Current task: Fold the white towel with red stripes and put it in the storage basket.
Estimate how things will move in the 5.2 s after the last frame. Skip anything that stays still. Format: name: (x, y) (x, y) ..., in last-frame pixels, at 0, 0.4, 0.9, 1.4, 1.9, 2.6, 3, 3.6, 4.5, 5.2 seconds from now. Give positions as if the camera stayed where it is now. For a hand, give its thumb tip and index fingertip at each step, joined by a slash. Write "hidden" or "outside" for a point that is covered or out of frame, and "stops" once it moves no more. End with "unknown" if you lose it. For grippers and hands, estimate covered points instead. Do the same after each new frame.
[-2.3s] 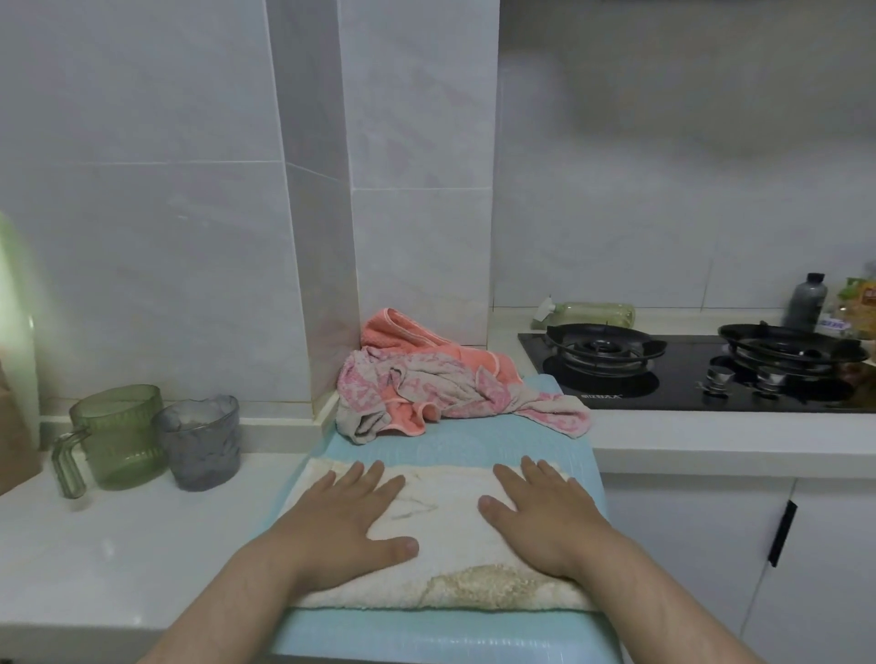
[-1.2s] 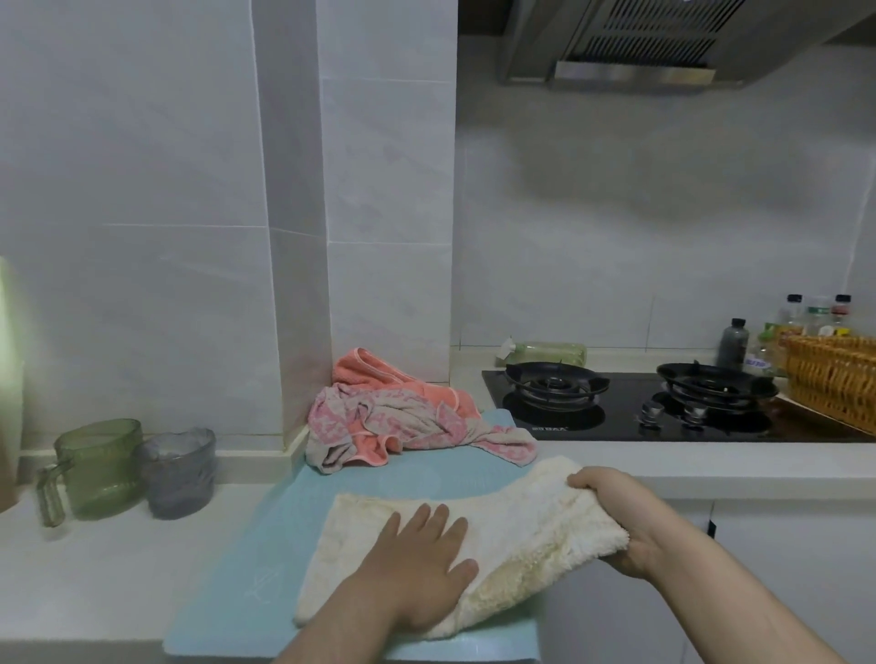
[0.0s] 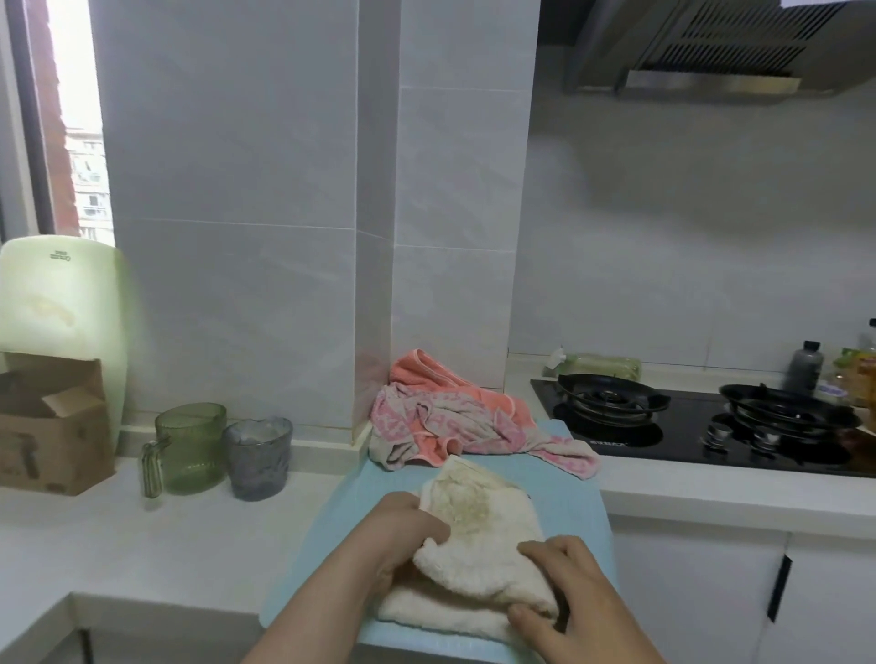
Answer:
stained white towel: (472, 548) (475, 546) (458, 547) (459, 549) (466, 550) (467, 548) (461, 538) (459, 526) (486, 549) (498, 555)
left hand: (448, 541)/(450, 528) (461, 526)/(450, 505) (420, 521)/(405, 507) (438, 478)/(429, 455) (430, 494)/(425, 475) (454, 503)/(463, 452) (443, 494)/(448, 446) (442, 476)/(443, 451) (456, 495)/(452, 499) (465, 494)/(484, 475)
right hand: (509, 612)/(509, 551) (524, 603)/(493, 522) (531, 601)/(484, 561) (525, 616)/(473, 578) (539, 615)/(500, 588) (507, 497)/(486, 491) (497, 492)/(487, 495) (487, 499)/(479, 499) (503, 484)/(517, 508) (561, 514)/(536, 514)

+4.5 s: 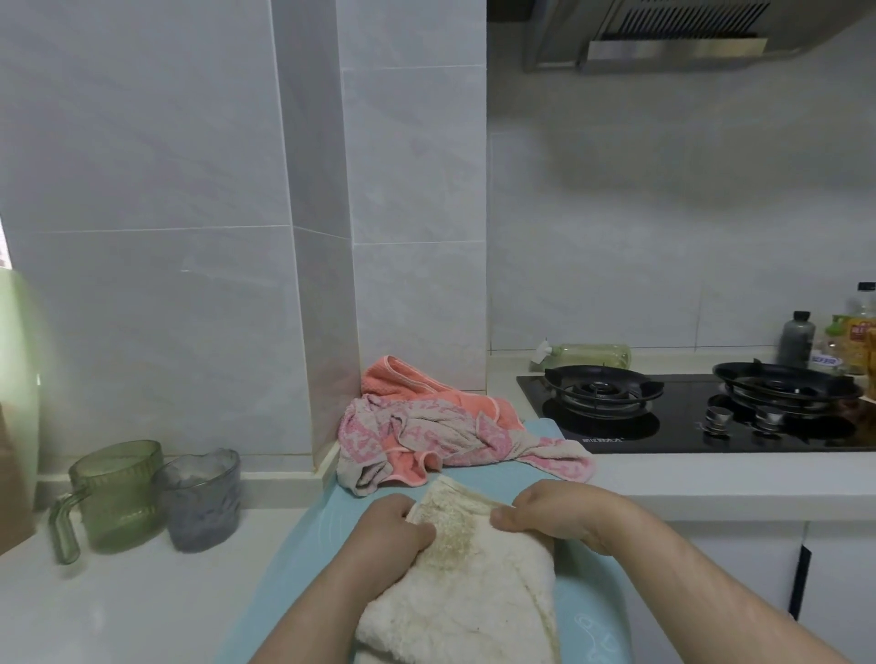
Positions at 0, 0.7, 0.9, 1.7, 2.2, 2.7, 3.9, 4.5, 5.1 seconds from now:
stained white towel: (468, 586) (481, 593) (493, 599) (491, 600) (463, 621) (479, 620) (489, 628) (462, 543) (445, 560)
left hand: (430, 523)/(427, 528) (440, 522)/(459, 497) (476, 546)/(482, 514) (481, 554)/(460, 502) (426, 550)/(432, 510) outside/(460, 595) (429, 586)/(423, 602) (410, 525)/(412, 511) (350, 480)/(419, 524)
right hand: (483, 505)/(505, 528) (553, 533)/(524, 536) (570, 547)/(547, 547) (582, 524)/(542, 516) (512, 561)/(504, 519) outside/(502, 608) (534, 581)/(547, 588) (553, 496)/(514, 512) (509, 559)/(487, 502)

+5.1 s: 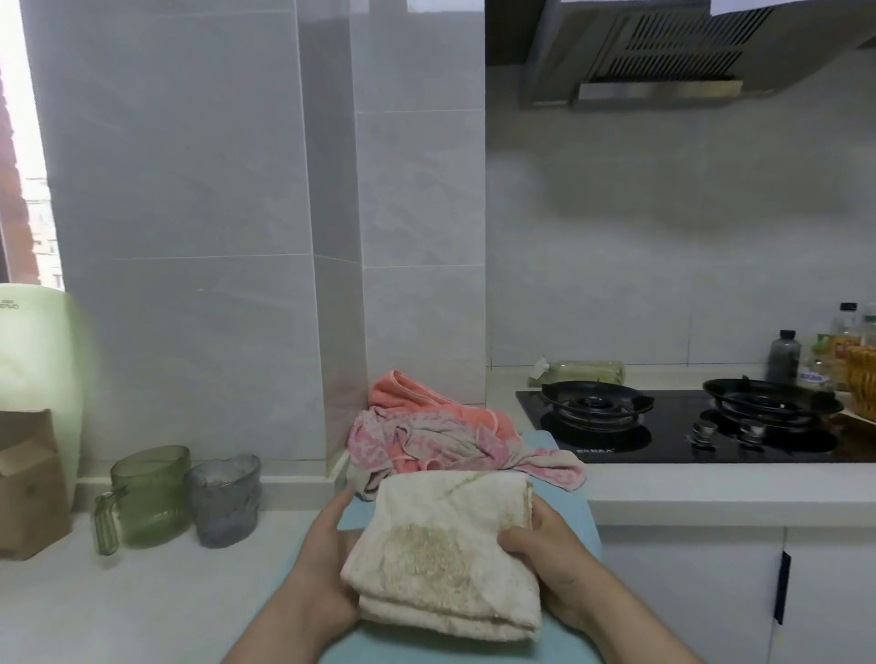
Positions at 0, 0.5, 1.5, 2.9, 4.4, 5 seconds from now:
stained white towel: (446, 552) (446, 544) (446, 533) (446, 552) (451, 558) (450, 549)
left hand: (362, 479)/(423, 520) (412, 539)/(402, 500) (420, 576)/(417, 508) (389, 497)/(385, 528) (371, 490)/(384, 541) (421, 584)/(402, 514)
right hand: (503, 550)/(484, 502) (489, 540)/(491, 495) (496, 556)/(483, 500) (498, 520)/(506, 529) (538, 487)/(519, 539) (491, 529)/(495, 503)

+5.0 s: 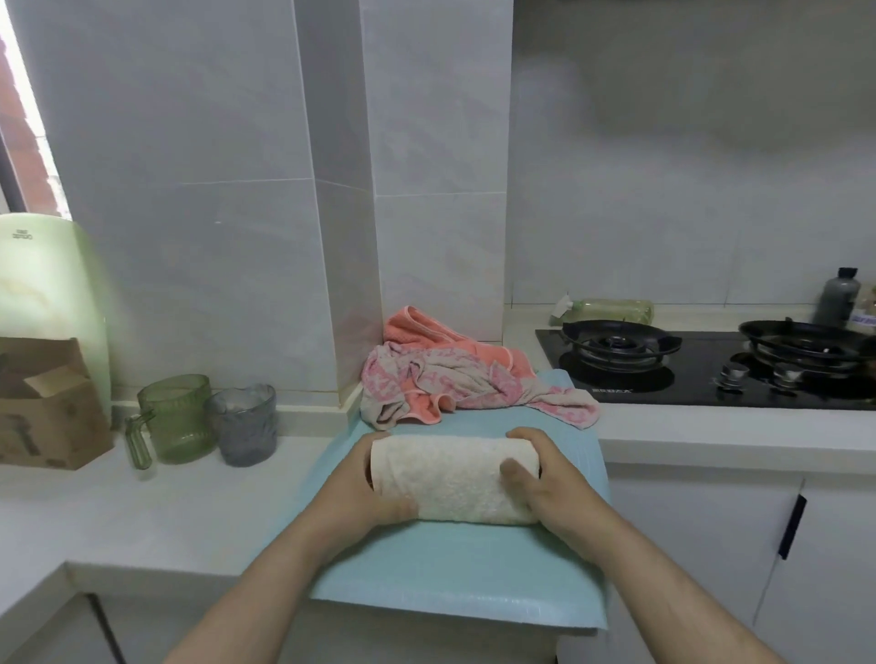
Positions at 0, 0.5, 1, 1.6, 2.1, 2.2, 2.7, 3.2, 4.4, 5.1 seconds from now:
stained white towel: (453, 479) (456, 480) (462, 425) (740, 216) outside outside outside outside outside outside
left hand: (424, 509)/(408, 445) (413, 516)/(403, 461) (414, 453)/(410, 413) (696, 197)/(655, 232) outside outside outside outside outside outside
right hand: (494, 463)/(501, 439) (509, 522)/(507, 455) (518, 457)/(517, 410) (868, 241)/(830, 204) outside outside outside outside outside outside

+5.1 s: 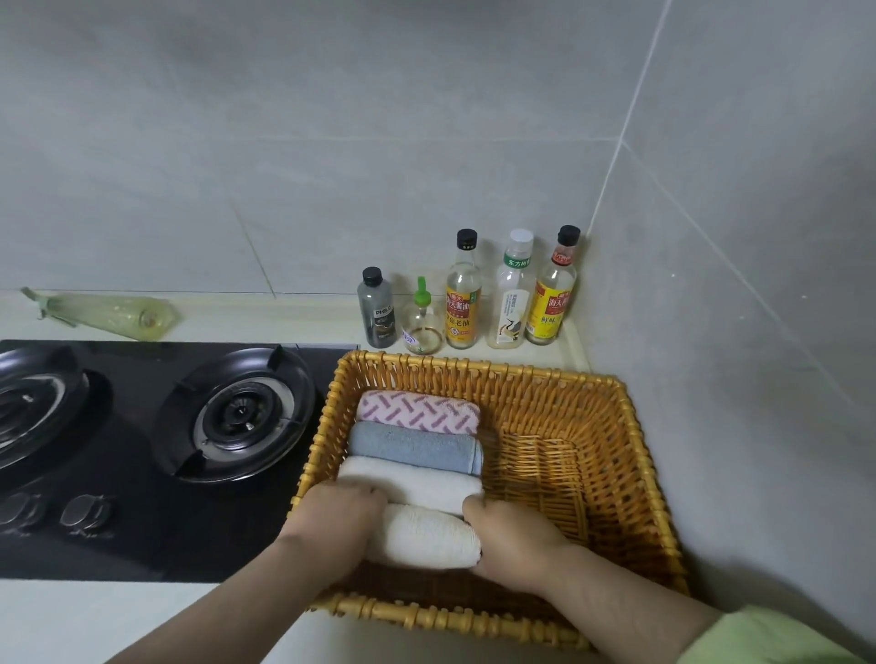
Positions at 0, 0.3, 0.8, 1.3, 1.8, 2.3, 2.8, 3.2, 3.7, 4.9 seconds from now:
left hand: (367, 523)/(380, 512) (375, 521)/(373, 522) (356, 489)/(353, 530) (346, 496)/(357, 532) (351, 492)/(371, 512) (407, 456)/(359, 523) (406, 465)/(357, 527) (394, 462)/(358, 530) (381, 459)/(362, 513) (377, 473)/(354, 503)
right hand: (467, 553)/(468, 513) (471, 547)/(474, 520) (473, 548)/(474, 523) (483, 520)/(473, 547) (417, 552)/(463, 447) (435, 558)/(448, 468) (452, 554)/(449, 471) (455, 551)/(453, 463) (449, 549)/(450, 468) (440, 557)/(458, 455)

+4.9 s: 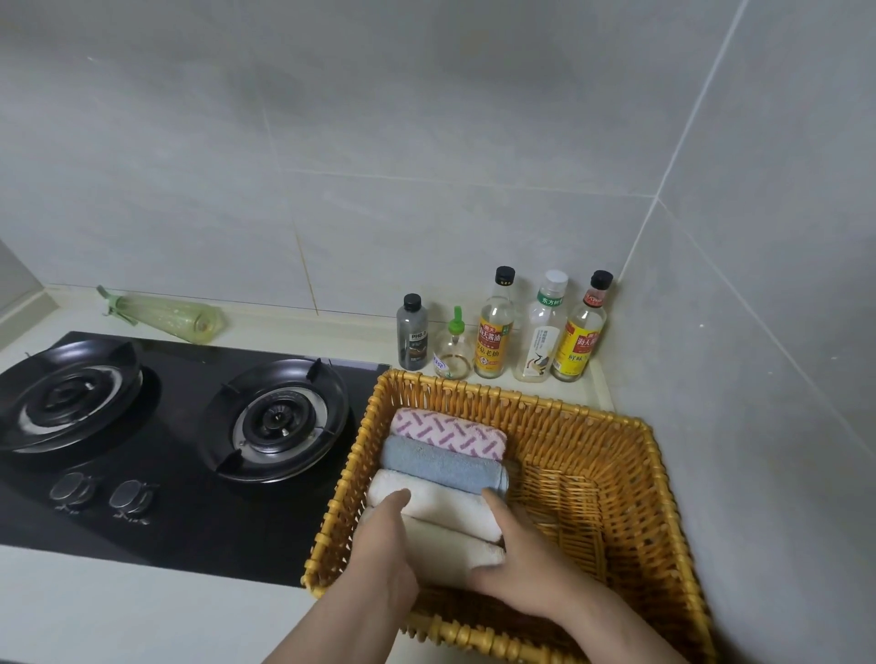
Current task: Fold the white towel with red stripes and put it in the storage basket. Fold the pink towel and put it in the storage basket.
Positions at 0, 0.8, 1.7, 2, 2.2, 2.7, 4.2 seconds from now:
stained white towel: (438, 552) (420, 565) hidden hidden hidden hidden hidden
left hand: (408, 486)/(381, 515) (257, 534)/(263, 498) unknown
right hand: (462, 575)/(484, 478) (430, 499)/(424, 476) outside unknown

